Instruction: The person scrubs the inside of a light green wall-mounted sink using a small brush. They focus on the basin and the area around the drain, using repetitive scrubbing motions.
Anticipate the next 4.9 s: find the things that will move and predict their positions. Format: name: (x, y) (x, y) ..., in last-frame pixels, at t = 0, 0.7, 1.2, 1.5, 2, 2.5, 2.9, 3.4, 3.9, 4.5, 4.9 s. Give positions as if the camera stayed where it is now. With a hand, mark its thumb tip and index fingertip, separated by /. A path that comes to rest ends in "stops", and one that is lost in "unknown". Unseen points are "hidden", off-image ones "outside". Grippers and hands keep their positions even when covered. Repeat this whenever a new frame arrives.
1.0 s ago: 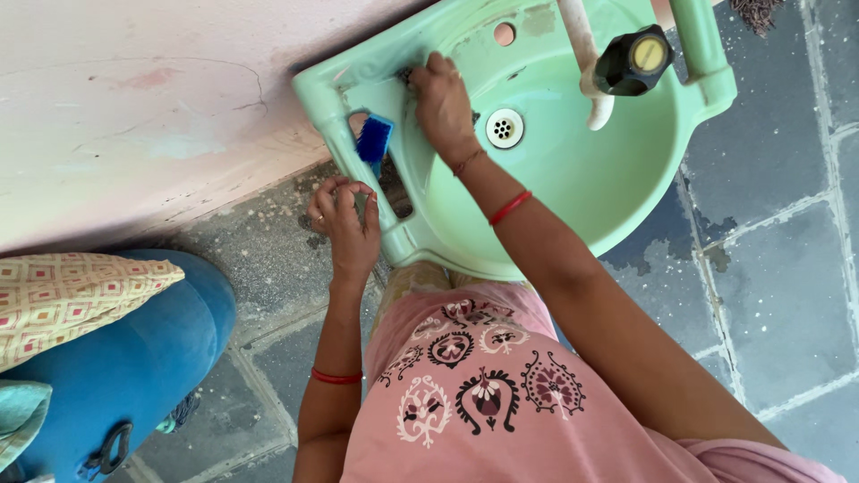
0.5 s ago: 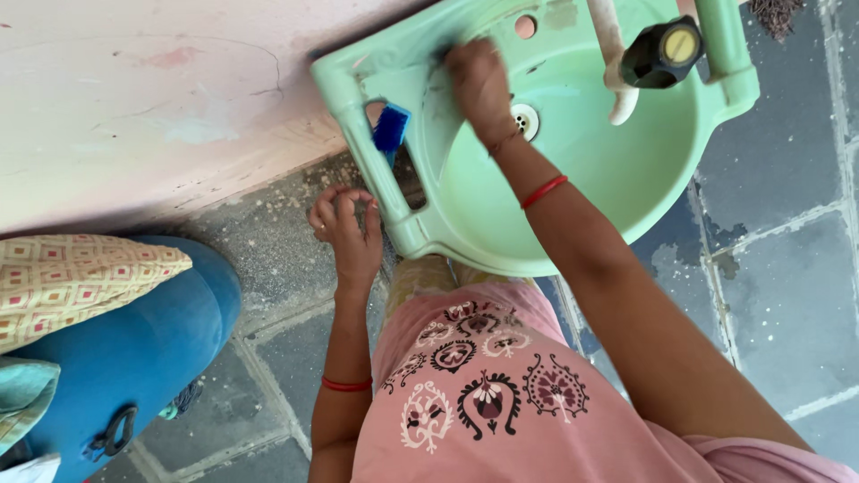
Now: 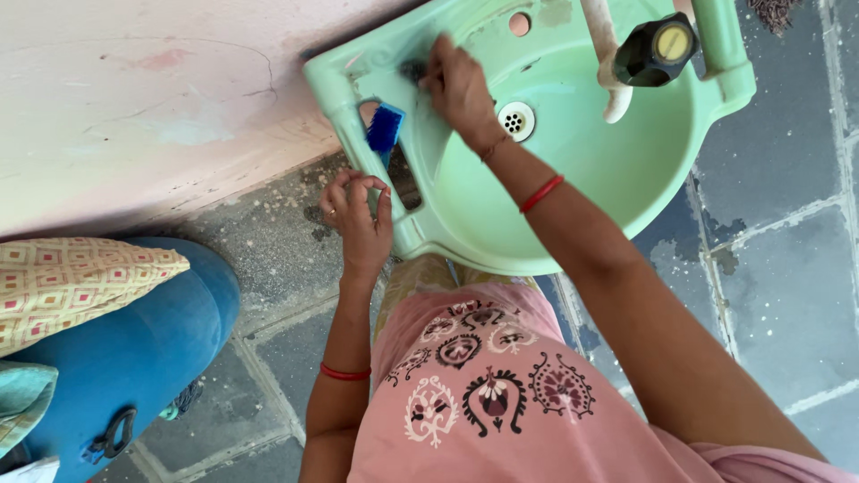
small dark scrubber: (417, 71) (465, 42) (490, 25) (462, 42) (498, 16) (474, 34) (461, 52) (488, 51) (507, 50) (541, 38) (565, 29)
left hand: (389, 191)/(380, 188) (377, 195)/(369, 193) (380, 197)/(371, 196) (380, 197)/(372, 192) (381, 195)/(371, 193) (378, 194)/(369, 194) (378, 197)/(370, 196) (381, 201)/(373, 197) stops
right hand: (429, 75)/(436, 61) (474, 48)/(481, 33) (498, 29)/(510, 6) (474, 45)/(482, 22) (501, 18)/outside (487, 38)/(499, 25) (481, 53)/(488, 44) (502, 68)/(501, 70) (514, 81)/(506, 69) (607, 27)/(606, 29) (567, 74)/(564, 48)

